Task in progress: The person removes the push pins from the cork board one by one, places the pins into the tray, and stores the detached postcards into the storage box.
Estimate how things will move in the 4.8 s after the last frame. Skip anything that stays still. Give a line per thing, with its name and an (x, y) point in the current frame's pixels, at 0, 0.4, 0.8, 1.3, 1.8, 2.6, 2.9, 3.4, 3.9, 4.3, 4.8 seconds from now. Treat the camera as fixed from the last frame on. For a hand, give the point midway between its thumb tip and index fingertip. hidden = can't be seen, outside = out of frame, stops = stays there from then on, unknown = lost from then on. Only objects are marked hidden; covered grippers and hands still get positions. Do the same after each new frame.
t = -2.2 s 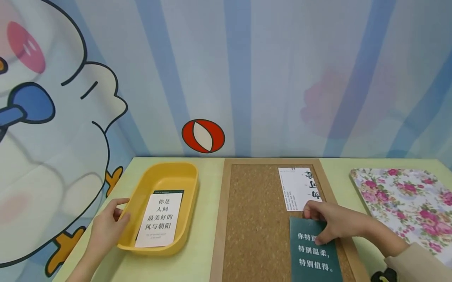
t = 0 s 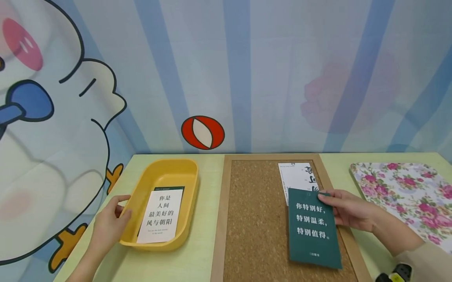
dark green postcard with white text: (314, 227) (312, 231) (315, 228) (314, 223) (314, 214) (305, 208) (299, 205) (284, 198) (266, 195) (254, 194) (235, 194)
right hand: (309, 194) (310, 197) (310, 193) (309, 189) (310, 185) (299, 179) (294, 177) (285, 175) (275, 174) (266, 174) (249, 173)

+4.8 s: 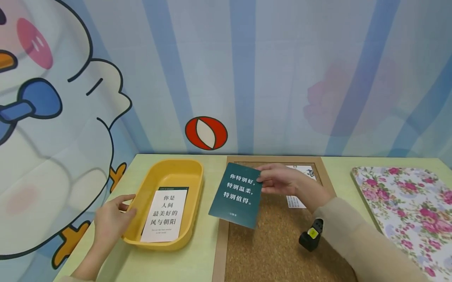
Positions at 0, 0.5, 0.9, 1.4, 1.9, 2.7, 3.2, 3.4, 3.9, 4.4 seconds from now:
dark green postcard with white text: (237, 194) (224, 196) (214, 197) (204, 194) (191, 193) (172, 202) (161, 209) stops
right hand: (252, 174) (240, 174) (230, 174) (221, 171) (208, 170) (186, 175) (175, 180) (173, 181) (174, 184) (179, 184)

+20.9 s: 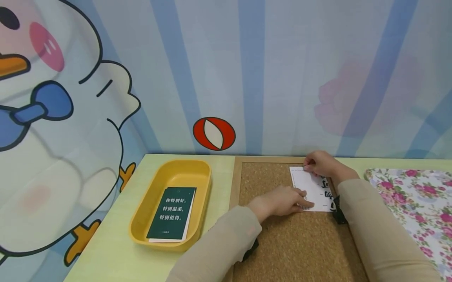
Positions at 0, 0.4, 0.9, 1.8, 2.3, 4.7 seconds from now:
small silver push pin: (305, 167) (305, 167) (312, 167) (347, 170) (367, 171) hidden
right hand: (298, 166) (299, 165) (305, 164) (337, 169) (356, 168) unknown

